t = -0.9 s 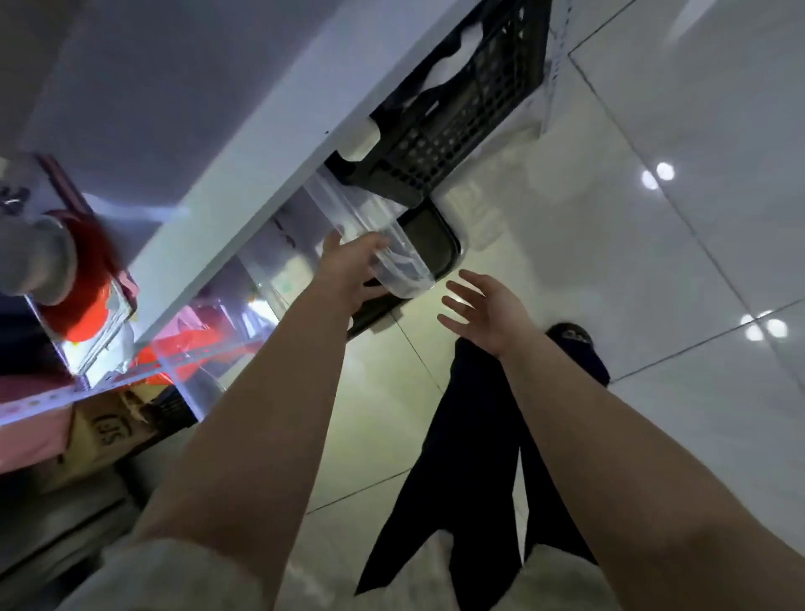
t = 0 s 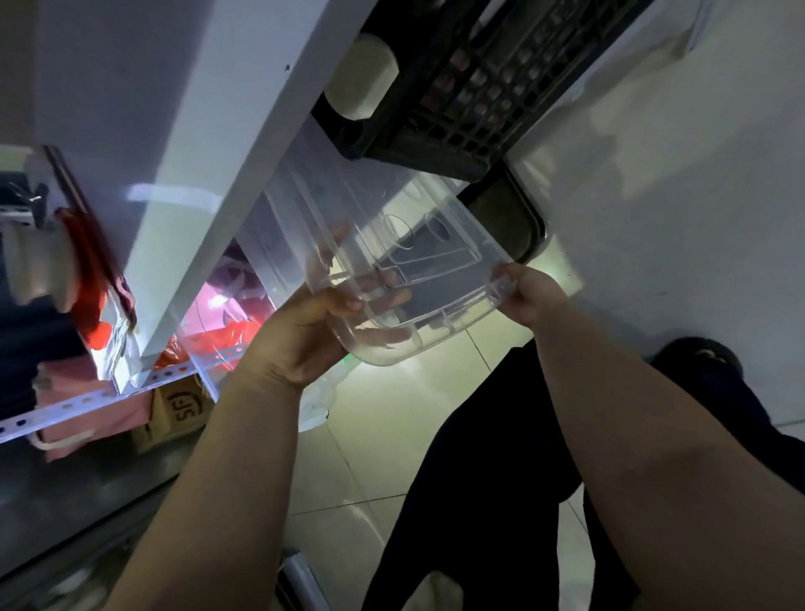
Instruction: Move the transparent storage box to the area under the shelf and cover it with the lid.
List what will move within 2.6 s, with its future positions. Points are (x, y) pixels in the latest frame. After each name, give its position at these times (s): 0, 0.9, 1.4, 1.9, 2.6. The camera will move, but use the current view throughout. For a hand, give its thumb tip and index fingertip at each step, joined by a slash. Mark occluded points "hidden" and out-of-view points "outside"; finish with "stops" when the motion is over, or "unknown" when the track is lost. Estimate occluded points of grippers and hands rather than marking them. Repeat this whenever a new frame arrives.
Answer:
transparent plastic lid: (387, 249) (326, 349) (281, 389) (238, 370) (248, 358)
left hand: (373, 317)/(369, 244) (269, 501)/(251, 445) (265, 506)/(251, 464) (220, 423)/(213, 397) (228, 412)/(239, 414)
right hand: (487, 274)/(495, 273) (505, 440)/(499, 391) (400, 474)/(400, 412) (287, 381)/(307, 343) (312, 356)/(318, 365)

